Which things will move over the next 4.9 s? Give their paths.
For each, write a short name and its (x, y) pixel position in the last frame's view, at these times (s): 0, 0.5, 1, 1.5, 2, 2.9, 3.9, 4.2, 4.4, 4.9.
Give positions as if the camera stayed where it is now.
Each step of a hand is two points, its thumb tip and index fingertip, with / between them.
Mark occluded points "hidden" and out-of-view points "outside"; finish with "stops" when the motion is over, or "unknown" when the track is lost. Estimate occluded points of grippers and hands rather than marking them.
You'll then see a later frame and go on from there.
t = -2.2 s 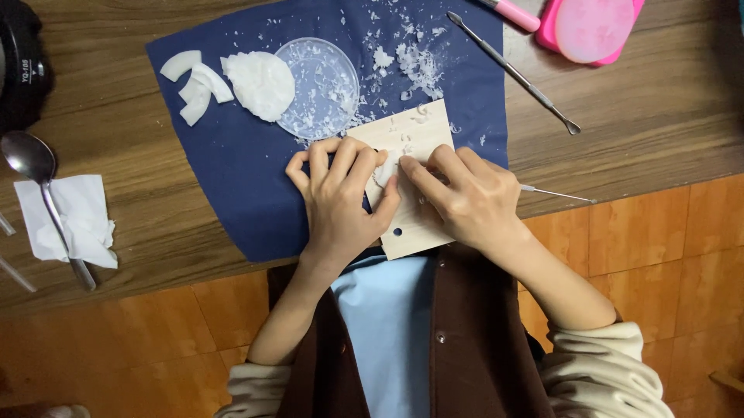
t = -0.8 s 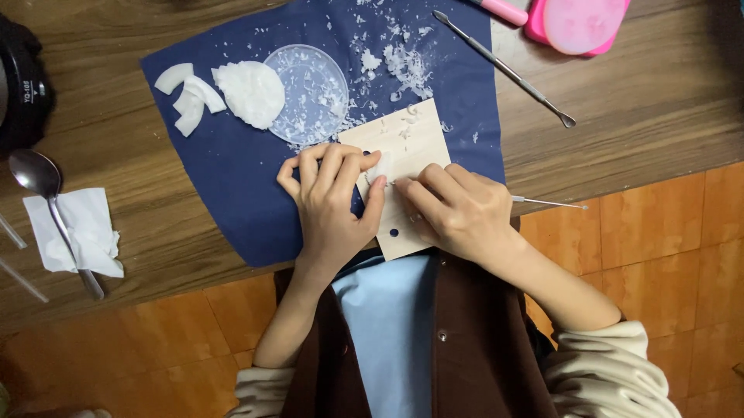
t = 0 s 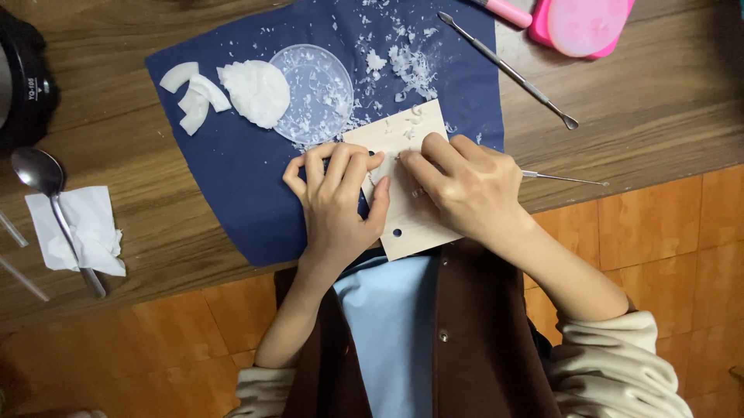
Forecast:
thin metal carving tool: (502, 171) (502, 178) (499, 182) (482, 175) (494, 185) (522, 150) (489, 129) (440, 201) (435, 146) (454, 153)
small white wax piece: (381, 171) (378, 173) (380, 173) (380, 174) (385, 179) (375, 174) (333, 170) (317, 168) (313, 168) (355, 185)
left hand: (385, 175)/(383, 165) (386, 178)/(382, 167) (385, 178)/(383, 167) (384, 179)/(383, 170) (386, 185)/(384, 175) (377, 171)/(392, 159) (353, 182)/(359, 176) (333, 177)/(317, 149) (315, 179)/(307, 149) (375, 194)/(340, 166)
right hand: (420, 168)/(421, 167) (418, 175)/(418, 174) (420, 184)/(417, 175) (417, 175)/(422, 173) (419, 188)/(426, 187) (447, 152)/(424, 127) (395, 108)/(403, 112) (374, 242)/(389, 242) (353, 148)/(359, 153) (380, 163)/(382, 161)

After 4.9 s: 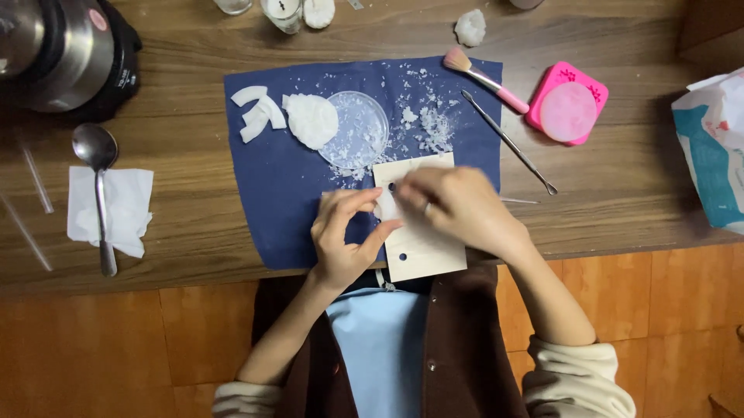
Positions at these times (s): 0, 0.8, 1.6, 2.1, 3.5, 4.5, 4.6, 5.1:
thin metal carving tool: (467, 195) (480, 205) (501, 192) (505, 190) (489, 201) (494, 225) (496, 224) (495, 196)
small white wax piece: (385, 207) (392, 215) (397, 213) stops
left hand: (399, 217)/(377, 189) (403, 212)/(403, 205) (402, 225)/(410, 193) (416, 235)/(396, 206) (401, 226)/(400, 207) stops
right hand: (407, 194)/(406, 193) (431, 208)/(415, 207) (447, 209)/(433, 205) (437, 201)/(442, 208) (421, 203)/(433, 224) (436, 221)/(437, 238) (431, 226)/(436, 238) (431, 200)/(433, 219)

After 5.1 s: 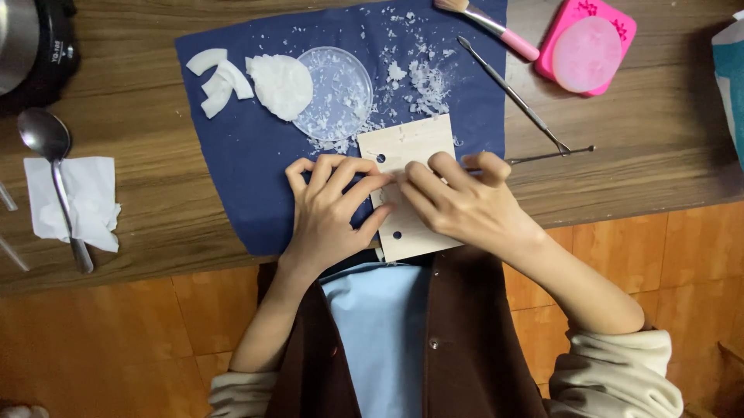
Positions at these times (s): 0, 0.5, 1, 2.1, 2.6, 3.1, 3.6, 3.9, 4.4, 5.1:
thin metal carving tool: (495, 165) (497, 193) (492, 164) (501, 160) (509, 171) (504, 137) (508, 163) (509, 155) (504, 148) (492, 128)
right hand: (422, 172)/(426, 194) (433, 192)/(434, 213) (432, 174)/(429, 191) (422, 177)/(428, 189) (425, 188)/(432, 204) (428, 155)/(425, 177) (429, 185)/(433, 197) (441, 174)/(445, 191) (432, 166)/(431, 184) (422, 148)/(420, 168)

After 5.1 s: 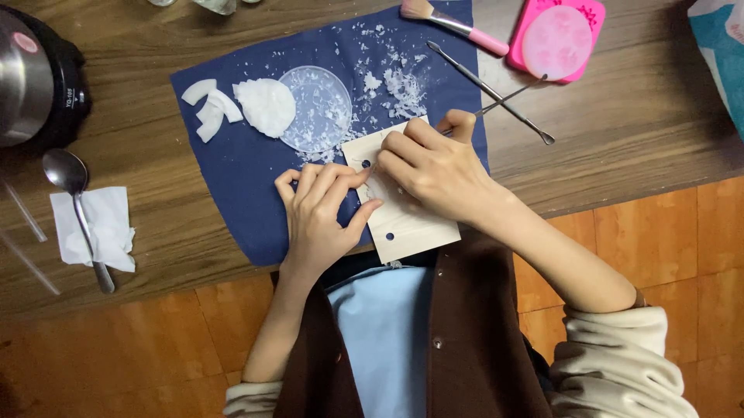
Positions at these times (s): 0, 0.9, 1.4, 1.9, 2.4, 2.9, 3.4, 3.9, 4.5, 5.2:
thin metal carving tool: (460, 123) (462, 124) (478, 154) (467, 124) (461, 123) (478, 160) (467, 136) (482, 167) (463, 122) (481, 154)
right hand: (396, 149)/(398, 168) (395, 151)/(399, 170) (413, 173)/(415, 193) (403, 153)/(400, 168) (393, 147)/(400, 168) (408, 181)/(415, 199) (392, 156)/(401, 175) (412, 182)/(417, 199) (393, 145)/(405, 167) (408, 171)/(414, 190)

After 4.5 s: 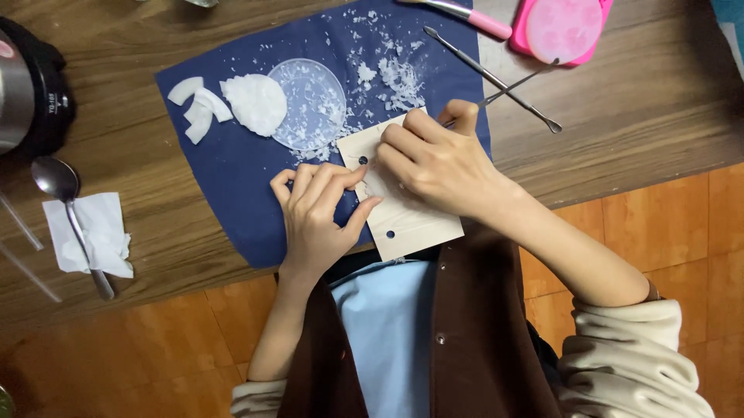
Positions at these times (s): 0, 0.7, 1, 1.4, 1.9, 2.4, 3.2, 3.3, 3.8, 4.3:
thin metal carving tool: (465, 114) (485, 147) (484, 152) (469, 122) (472, 131) (487, 154) (460, 114) (466, 123) (482, 149) (506, 174)
right hand: (390, 141)/(404, 163) (408, 167)/(414, 187) (408, 176)/(415, 192) (394, 149)/(403, 168) (393, 155)/(403, 177) (414, 183)/(423, 202) (379, 141)/(396, 165) (385, 146)/(399, 172) (411, 172)/(419, 193) (440, 171)/(416, 170)

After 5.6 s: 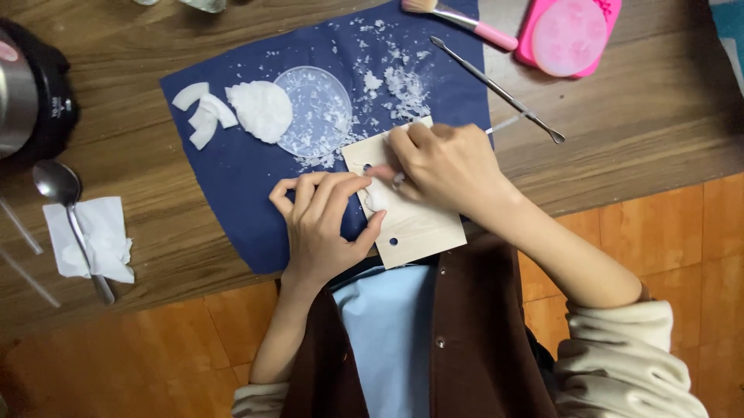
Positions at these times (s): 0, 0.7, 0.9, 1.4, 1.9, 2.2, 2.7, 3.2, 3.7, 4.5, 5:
thin metal carving tool: (459, 145) (488, 174) (480, 169) (499, 204) (480, 215) (477, 209) (473, 200) (471, 189) (470, 166) (475, 183) (484, 172)
left hand: (382, 206)/(372, 183) (379, 194)/(367, 192) (371, 192)/(364, 197) (368, 186)/(369, 188) (371, 212)/(377, 176) (379, 206)/(378, 175) (384, 207)/(378, 177) stops
right hand: (391, 175)/(409, 151) (434, 174)/(437, 177) (411, 196)/(407, 150) (423, 196)/(419, 196) (435, 212)/(426, 204) (426, 207)/(414, 204) (420, 195)/(417, 206) (421, 186)/(416, 197) (420, 164)/(416, 174) (425, 189)/(417, 192) (422, 180)/(418, 192)

